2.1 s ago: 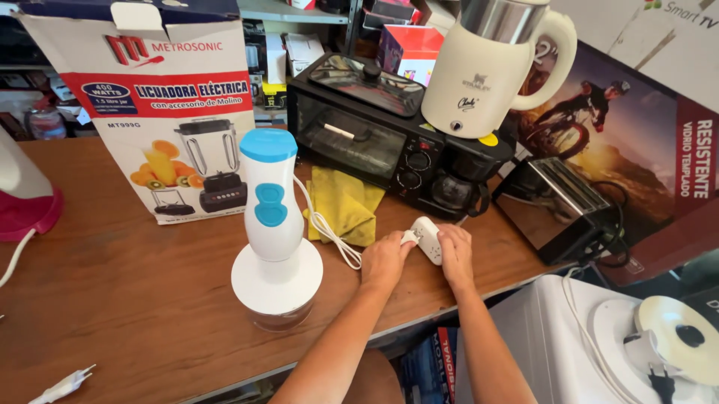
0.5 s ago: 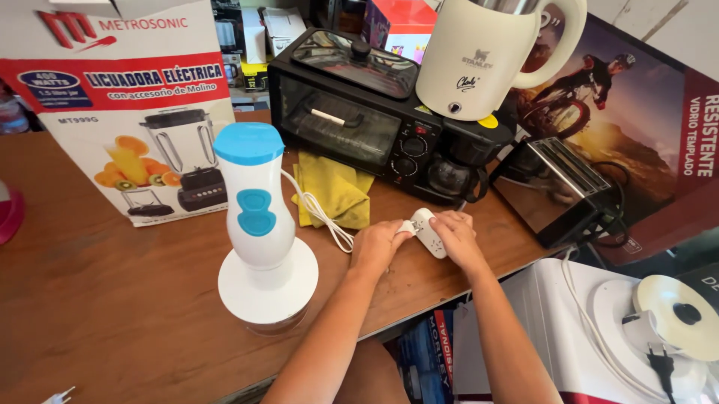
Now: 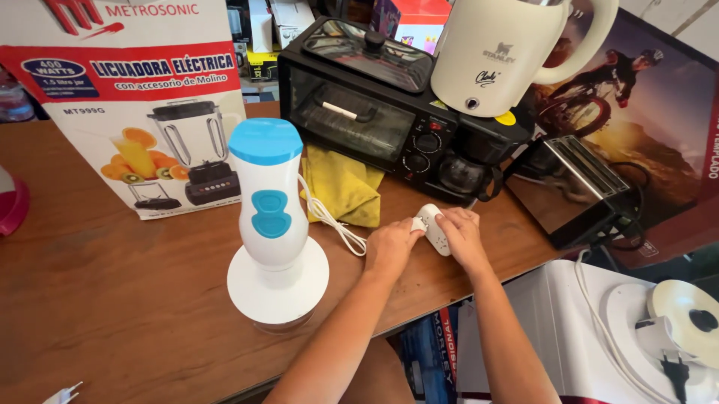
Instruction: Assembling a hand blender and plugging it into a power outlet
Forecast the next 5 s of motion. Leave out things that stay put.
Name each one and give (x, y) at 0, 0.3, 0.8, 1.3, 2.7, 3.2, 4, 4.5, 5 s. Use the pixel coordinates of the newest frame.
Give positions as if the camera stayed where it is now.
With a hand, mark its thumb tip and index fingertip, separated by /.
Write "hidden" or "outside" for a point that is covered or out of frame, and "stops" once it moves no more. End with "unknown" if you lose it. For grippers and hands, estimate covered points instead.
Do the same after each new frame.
white and blue hand blender with chopper bowl: (274, 230) (274, 230) (274, 230) (274, 230) (277, 255) stops
white hand blender plug with cord: (417, 226) (417, 224) (418, 227) (420, 221) (432, 225) stops
white power strip: (435, 229) (433, 230) (435, 231) (436, 226) (449, 243) stops
left hand: (423, 235)/(411, 223) (423, 233)/(410, 224) (425, 233)/(411, 226) (427, 228)/(421, 215) (232, 324)/(203, 268) (228, 321)/(209, 267) (229, 322)/(214, 268) stops
right hand: (438, 218)/(433, 212) (436, 219)/(431, 213) (437, 223)/(432, 214) (439, 217)/(442, 201) (274, 205)/(271, 184) (274, 206)/(272, 183) (283, 199)/(282, 176) stops

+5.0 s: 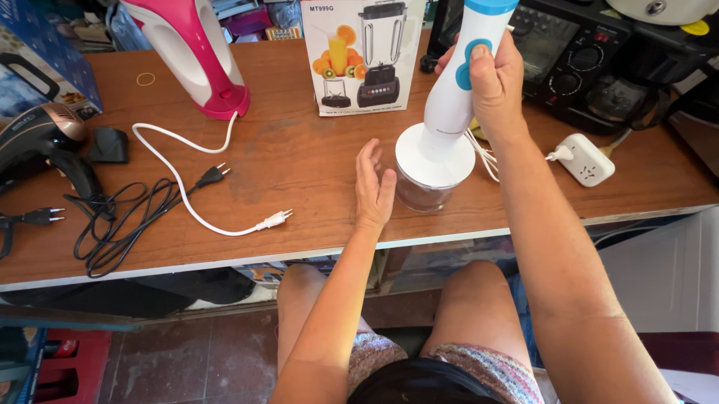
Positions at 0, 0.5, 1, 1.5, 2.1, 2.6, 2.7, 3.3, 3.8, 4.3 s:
white and blue hand blender with chopper bowl: (448, 110) (448, 109) (450, 110) (469, 91) stops
white hand blender plug with cord: (563, 153) (563, 153) (563, 153) (563, 153) (573, 149) (582, 146) (584, 149) (586, 146) (575, 140) (585, 161)
white power strip: (586, 159) (586, 159) (586, 159) (586, 159) (632, 136) (619, 140) (620, 141) (616, 140) (614, 132) (630, 127)
left hand: (388, 172)/(375, 142) (387, 171)/(375, 142) (389, 171)/(377, 143) (419, 182)/(390, 142) (618, 139)/(583, 146) (611, 140)/(580, 159) (613, 140)/(581, 161) (615, 138)/(584, 161) (602, 136)/(581, 151) (609, 151)/(583, 169)
right hand: (473, 46)/(464, 42) (473, 47)/(463, 42) (478, 47)/(463, 39) (576, 154)/(613, 117) (610, 151)/(626, 118) (605, 149)/(619, 118) (606, 148)/(620, 117) (605, 147)/(615, 117) (594, 145)/(604, 117) (618, 141)/(628, 109)

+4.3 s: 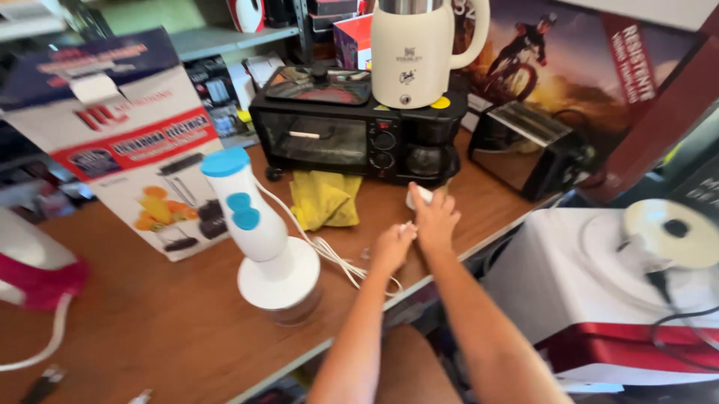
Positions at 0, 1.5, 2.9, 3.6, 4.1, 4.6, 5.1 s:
white and blue hand blender with chopper bowl: (262, 241) (265, 249) (239, 257) (230, 257) (234, 248) (280, 179) (275, 175)
white hand blender plug with cord: (407, 229) (389, 255) hidden (373, 227) stops
white power strip: (420, 198) (452, 224) stops
yellow cloth: (326, 200) (326, 200) (320, 200) (387, 228) (412, 231) (413, 238) (412, 241)
left hand: (410, 222)/(405, 237) (311, 329)/(227, 298) (288, 329)/(208, 296) (283, 331)/(202, 296) (285, 320)/(212, 287) (315, 247)/(254, 219) (320, 259)/(271, 235)
right hand: (420, 208)/(412, 186) (379, 258)/(387, 244) (318, 250)/(315, 224) (411, 232)/(426, 217) (379, 261)/(385, 259) (386, 282)/(384, 267) (390, 284)/(387, 267)

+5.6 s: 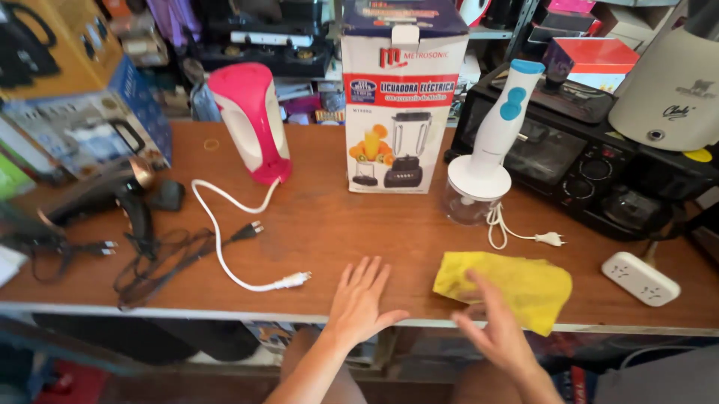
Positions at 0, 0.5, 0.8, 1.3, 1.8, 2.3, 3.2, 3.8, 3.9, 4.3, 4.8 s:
yellow cloth: (508, 287) (484, 290) (413, 271) (399, 280) (419, 264) (395, 233) (395, 233) (395, 233) (395, 233) (395, 233) (411, 250)
Metrosonic blender box: (399, 101) (399, 101) (399, 101) (399, 101) (399, 101) (399, 101) (386, 101) (353, 104) (344, 106) (331, 111) (331, 111)
left hand: (408, 313)/(387, 265) (376, 301)/(354, 263) (378, 309)/(346, 256) (370, 308)/(338, 254) (377, 226)/(342, 198) (361, 200)/(326, 175) (360, 196)/(337, 169) (342, 189)/(313, 176) (337, 190)/(306, 178) (372, 204)/(357, 190) (397, 241)/(389, 239)
right hand: (461, 314)/(473, 276) (442, 278)/(446, 248) (386, 252)/(378, 230) (353, 274)/(351, 250) (396, 236)/(392, 224) (400, 196)/(441, 184) (391, 189)/(428, 170) (379, 203)/(400, 171) (378, 208)/(396, 173) (415, 196)/(421, 182) (448, 210)/(522, 203)

